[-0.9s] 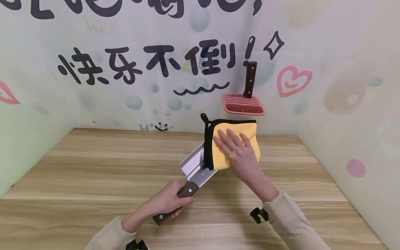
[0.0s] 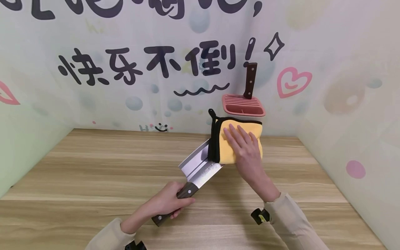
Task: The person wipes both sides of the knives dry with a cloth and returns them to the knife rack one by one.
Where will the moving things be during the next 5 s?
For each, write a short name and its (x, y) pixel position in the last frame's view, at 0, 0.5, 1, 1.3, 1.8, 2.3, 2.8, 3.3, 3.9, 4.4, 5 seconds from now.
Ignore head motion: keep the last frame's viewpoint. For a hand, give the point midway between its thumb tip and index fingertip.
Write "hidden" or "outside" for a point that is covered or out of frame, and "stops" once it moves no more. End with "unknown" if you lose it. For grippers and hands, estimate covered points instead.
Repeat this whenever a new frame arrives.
yellow cloth with black trim: (236, 140) (243, 137) (246, 141) (235, 150) (230, 152) (230, 151) (221, 161) (210, 167) (216, 163) (225, 151) (234, 144)
right hand: (229, 136) (237, 132) (238, 133) (227, 144) (227, 158) (219, 151) (207, 163) (196, 171) (202, 166) (213, 152) (222, 144)

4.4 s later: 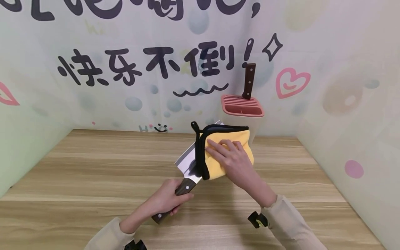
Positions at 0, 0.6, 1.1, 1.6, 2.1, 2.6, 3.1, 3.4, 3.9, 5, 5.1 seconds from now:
yellow cloth with black trim: (224, 151) (233, 144) (224, 154) (217, 160) (217, 161) (223, 153) (232, 146) (236, 144) (239, 143) (223, 158) (221, 159)
right hand: (212, 152) (221, 144) (210, 154) (202, 163) (202, 163) (209, 154) (220, 145) (225, 144) (228, 143) (208, 159) (207, 160)

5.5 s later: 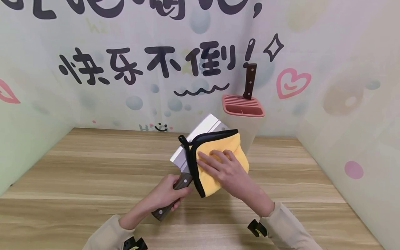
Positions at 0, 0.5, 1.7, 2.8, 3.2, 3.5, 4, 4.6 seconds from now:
yellow cloth with black trim: (218, 161) (218, 161) (236, 144) (220, 159) (215, 162) (214, 161) (223, 154) (234, 145)
right hand: (204, 164) (203, 163) (226, 144) (205, 160) (201, 166) (201, 165) (209, 155) (222, 145)

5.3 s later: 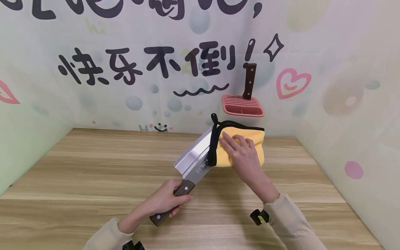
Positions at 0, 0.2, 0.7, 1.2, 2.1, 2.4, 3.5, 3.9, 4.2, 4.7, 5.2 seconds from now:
yellow cloth with black trim: (236, 144) (234, 146) (223, 154) (216, 160) (208, 165) (209, 163) (225, 150) (229, 145) (232, 144) (233, 144) (226, 150)
right hand: (225, 144) (222, 145) (210, 154) (201, 162) (194, 169) (195, 167) (212, 151) (218, 145) (222, 143) (222, 143) (213, 151)

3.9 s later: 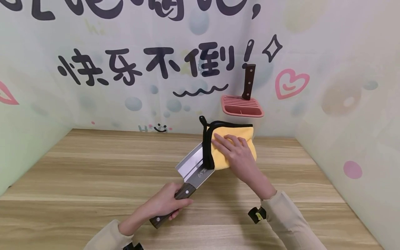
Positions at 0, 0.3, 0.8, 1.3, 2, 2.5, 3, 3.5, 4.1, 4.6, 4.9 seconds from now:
yellow cloth with black trim: (229, 145) (232, 143) (233, 144) (226, 150) (230, 148) (230, 152) (218, 159) (213, 164) (213, 165) (216, 162) (217, 160)
right hand: (218, 145) (221, 143) (222, 143) (213, 151) (218, 146) (216, 150) (204, 160) (200, 167) (200, 169) (203, 166) (205, 163)

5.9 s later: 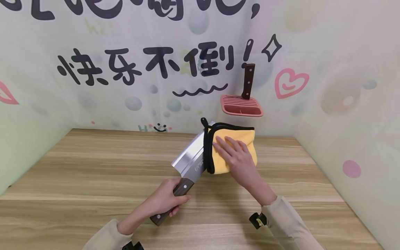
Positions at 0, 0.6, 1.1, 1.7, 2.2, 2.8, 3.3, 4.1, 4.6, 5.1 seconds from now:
yellow cloth with black trim: (229, 149) (230, 148) (221, 154) (211, 160) (207, 163) (219, 152) (227, 148) (234, 147) (236, 147) (231, 146)
left hand: (187, 197) (188, 200) (189, 200) (189, 201) (189, 203) (190, 202) (191, 206) (184, 200) (187, 190) (187, 186)
right hand: (219, 149) (219, 148) (208, 155) (198, 164) (195, 166) (207, 153) (217, 148) (224, 147) (227, 147) (222, 145)

